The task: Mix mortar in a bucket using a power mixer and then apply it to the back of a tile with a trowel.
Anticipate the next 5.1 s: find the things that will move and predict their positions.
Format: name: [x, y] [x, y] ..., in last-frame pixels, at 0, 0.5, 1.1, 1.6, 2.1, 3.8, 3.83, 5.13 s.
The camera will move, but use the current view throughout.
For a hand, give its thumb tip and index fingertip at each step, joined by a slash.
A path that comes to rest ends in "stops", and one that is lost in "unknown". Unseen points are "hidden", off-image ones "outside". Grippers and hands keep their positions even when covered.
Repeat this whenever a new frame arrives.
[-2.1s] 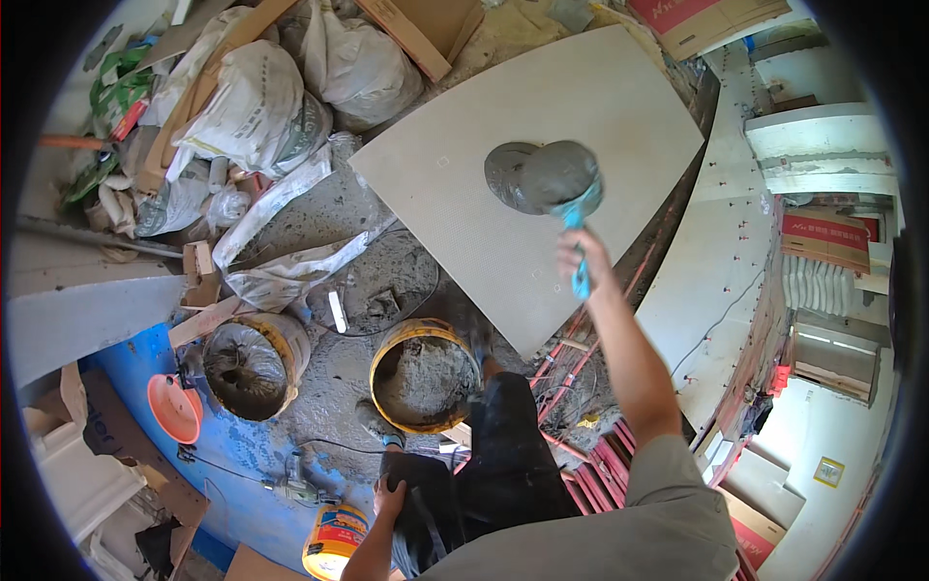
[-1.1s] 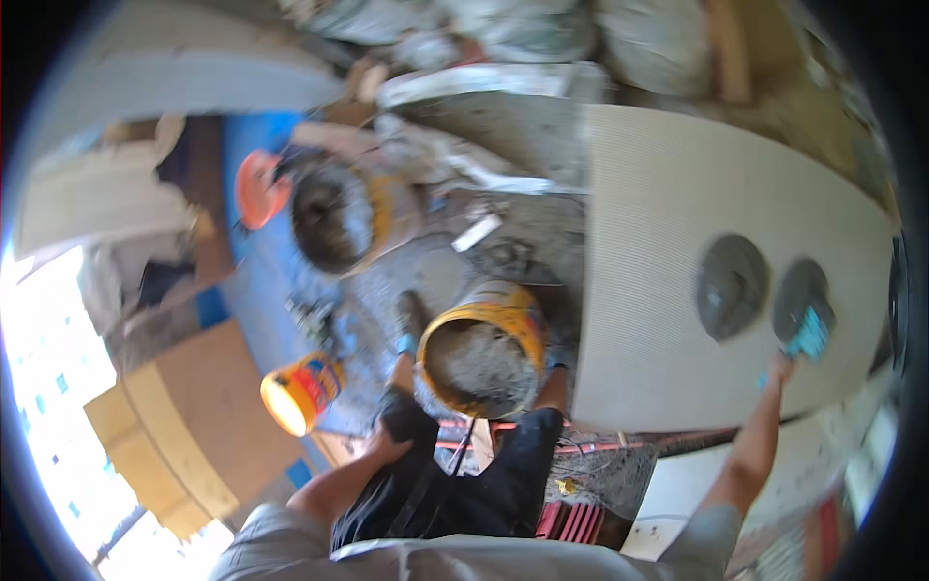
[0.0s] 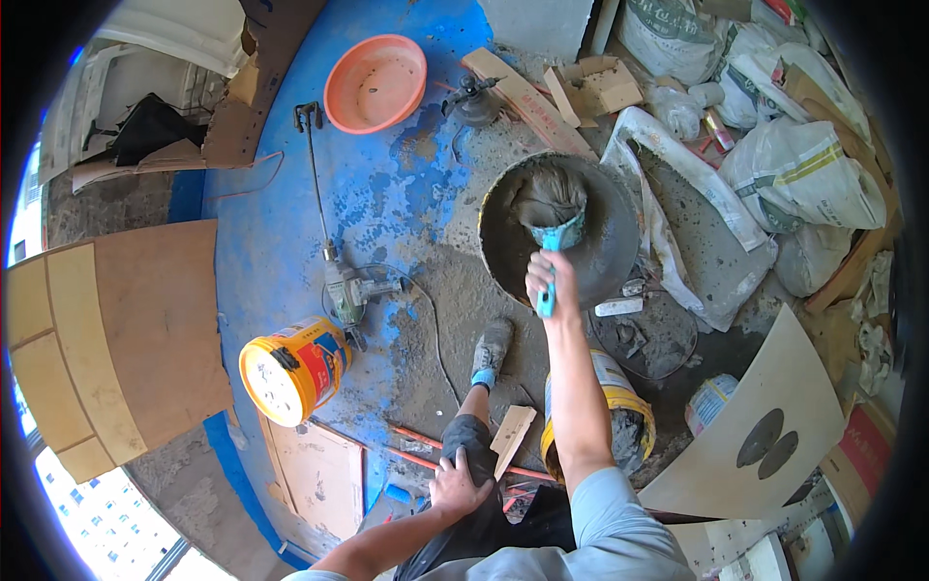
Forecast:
turquoise plastic ladle: [552, 232] [610, 306] [798, 488] [776, 487] [777, 481] [771, 422] [781, 440] [614, 302]
left hand: [491, 485]/[458, 450] [518, 489]/[491, 456] [529, 496]/[514, 467] [525, 501]/[509, 475] [542, 501]/[519, 474] [523, 484]/[502, 460] [527, 485]/[506, 461] [511, 486]/[479, 461]
right hand: [544, 249]/[551, 258] [656, 408]/[655, 384] [789, 496]/[791, 497] [766, 491]/[770, 493] [775, 486]/[780, 485] [767, 505]/[773, 482] [770, 510]/[778, 491] [627, 390]/[627, 354]

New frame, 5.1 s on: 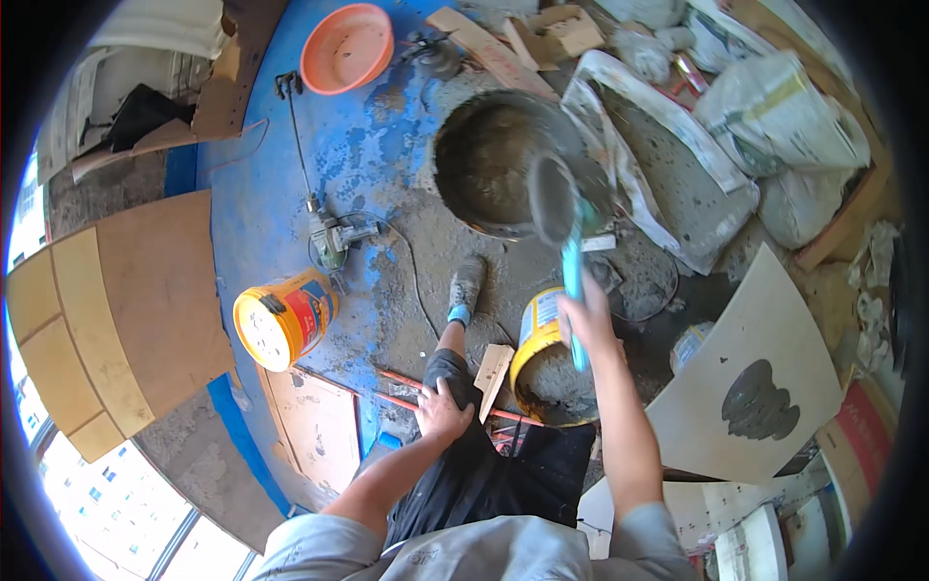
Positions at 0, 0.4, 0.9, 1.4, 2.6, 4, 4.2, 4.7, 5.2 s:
turquoise plastic ladle: [563, 225] [486, 187] [665, 328] [755, 443] [520, 196] stops
flat metal trowel with wooden handle: hidden hidden hidden hidden hidden [781, 433] [781, 447] [755, 434] [769, 451]
left hand: [470, 409]/[438, 383] [457, 404]/[427, 380] [471, 414]/[441, 389] [484, 414]/[458, 389] [450, 427]/[439, 396] [633, 503]/[623, 496] [660, 515]/[645, 497] [681, 514]/[668, 505] [687, 507]/[678, 503]
right hand: [562, 300]/[563, 265] [470, 238]/[469, 225] [667, 428]/[671, 393] [721, 459]/[738, 455] [573, 476]/[575, 479] [768, 447]/[763, 451] [774, 455]/[769, 455] [749, 450]/[735, 460] [758, 470]/[754, 472]

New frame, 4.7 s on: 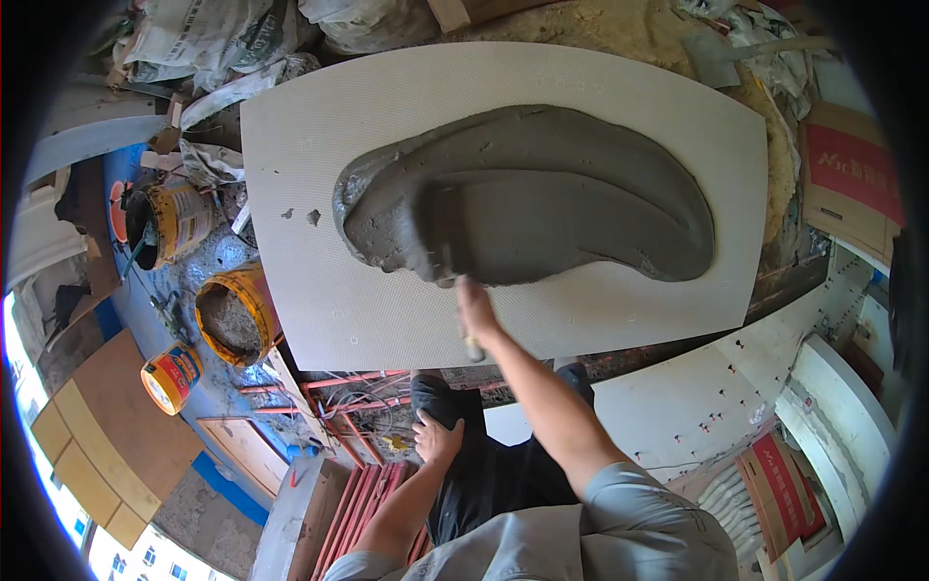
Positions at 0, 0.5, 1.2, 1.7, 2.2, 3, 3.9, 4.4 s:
flat metal trowel with wooden handle: [451, 247] [622, 261] [454, 204] [357, 254] [707, 196] [335, 205] [441, 144] [295, 200]
left hand: [462, 424]/[416, 414] [460, 410]/[422, 406] [427, 411]/[403, 415] [420, 407]/[397, 410] [454, 396]/[425, 399] [411, 406]/[391, 409] [394, 403]/[380, 405] [380, 393]/[368, 396]
right hand: [462, 276]/[458, 305] [620, 300]/[626, 309] [482, 232]/[477, 263] [382, 278]/[405, 262] [709, 218]/[704, 230] [357, 214]/[375, 240] [458, 158]/[455, 189] [317, 203]/[334, 179]

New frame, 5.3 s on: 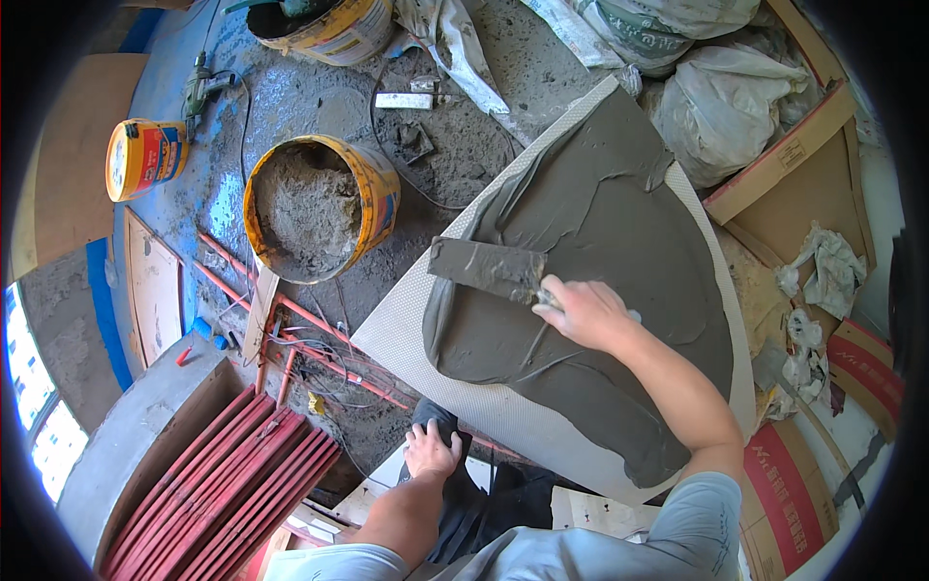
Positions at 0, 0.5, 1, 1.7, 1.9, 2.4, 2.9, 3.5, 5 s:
flat metal trowel with wooden handle: [498, 272] [651, 62] [744, 182] [709, 411] [708, 367] [706, 358] [698, 263] [734, 378] [665, 425]
left hand: [455, 438]/[433, 426] [455, 440]/[433, 425] [471, 437]/[450, 423] [480, 453]/[459, 438] [478, 454]/[457, 441] [474, 453]/[451, 440] [472, 455]/[453, 441] [515, 488]/[498, 478] [511, 510]/[499, 496]
right hand: [540, 309]/[555, 288] [671, 82]/[668, 95] [752, 198]/[741, 208] [705, 418]/[695, 416] [705, 386]/[690, 376] [699, 372]/[684, 371] [696, 286]/[686, 291] [740, 400]/[729, 402] [662, 444]/[653, 456]

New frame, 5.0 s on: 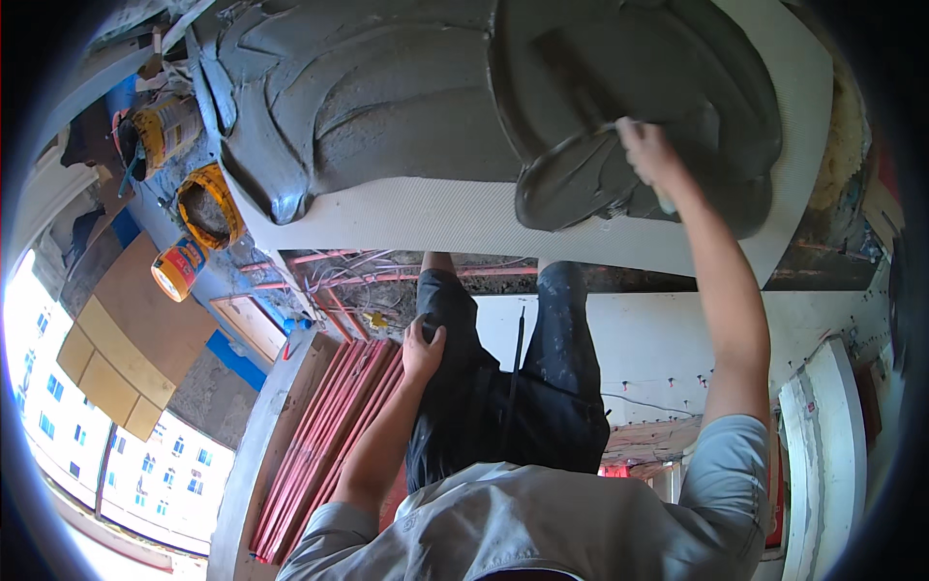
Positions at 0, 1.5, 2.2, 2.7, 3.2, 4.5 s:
flat metal trowel with wooden handle: [584, 87] [418, 143] [364, 210] [415, 248] [352, 254] [257, 258]
left hand: [442, 330]/[422, 316] [364, 357]/[363, 344] [311, 338]/[288, 312] [296, 328]/[281, 315] [302, 325]/[289, 318] [286, 321]/[277, 317]
right hand: [619, 121]/[631, 153] [438, 165]/[453, 181] [362, 239]/[357, 254] [419, 274]/[405, 287] [350, 287]/[368, 291] [261, 281]/[275, 274]

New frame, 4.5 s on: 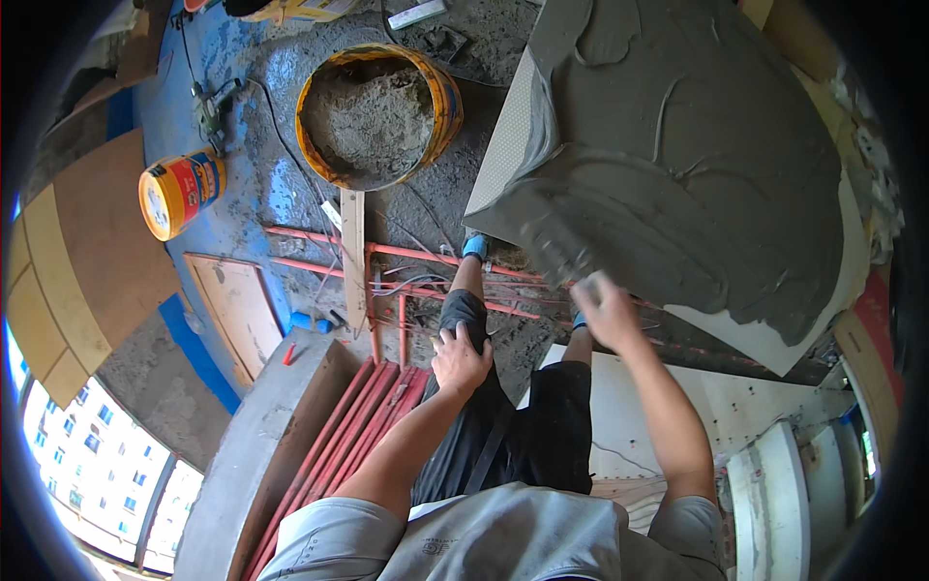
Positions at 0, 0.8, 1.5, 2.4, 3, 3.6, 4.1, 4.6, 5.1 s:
flat metal trowel with wooden handle: [557, 247] [530, 241] [532, 2] [734, 249] [736, 323] [660, 302] [661, 309] [696, 357] [713, 361]
left hand: [488, 344]/[461, 331] [488, 346]/[462, 333] [479, 333]/[454, 320] [521, 349]/[492, 329] [595, 380]/[578, 357] [533, 370]/[513, 349] [478, 351]/[459, 333] [490, 363]/[468, 341] [488, 368]/[468, 345]
right hand: [575, 288]/[585, 285] [551, 282]/[561, 289] [559, 29]/[589, 32] [715, 290]/[712, 291] [727, 351]/[717, 350] [646, 337]/[642, 332] [646, 343]/[633, 343] [677, 364]/[671, 367] [699, 377]/[690, 368]

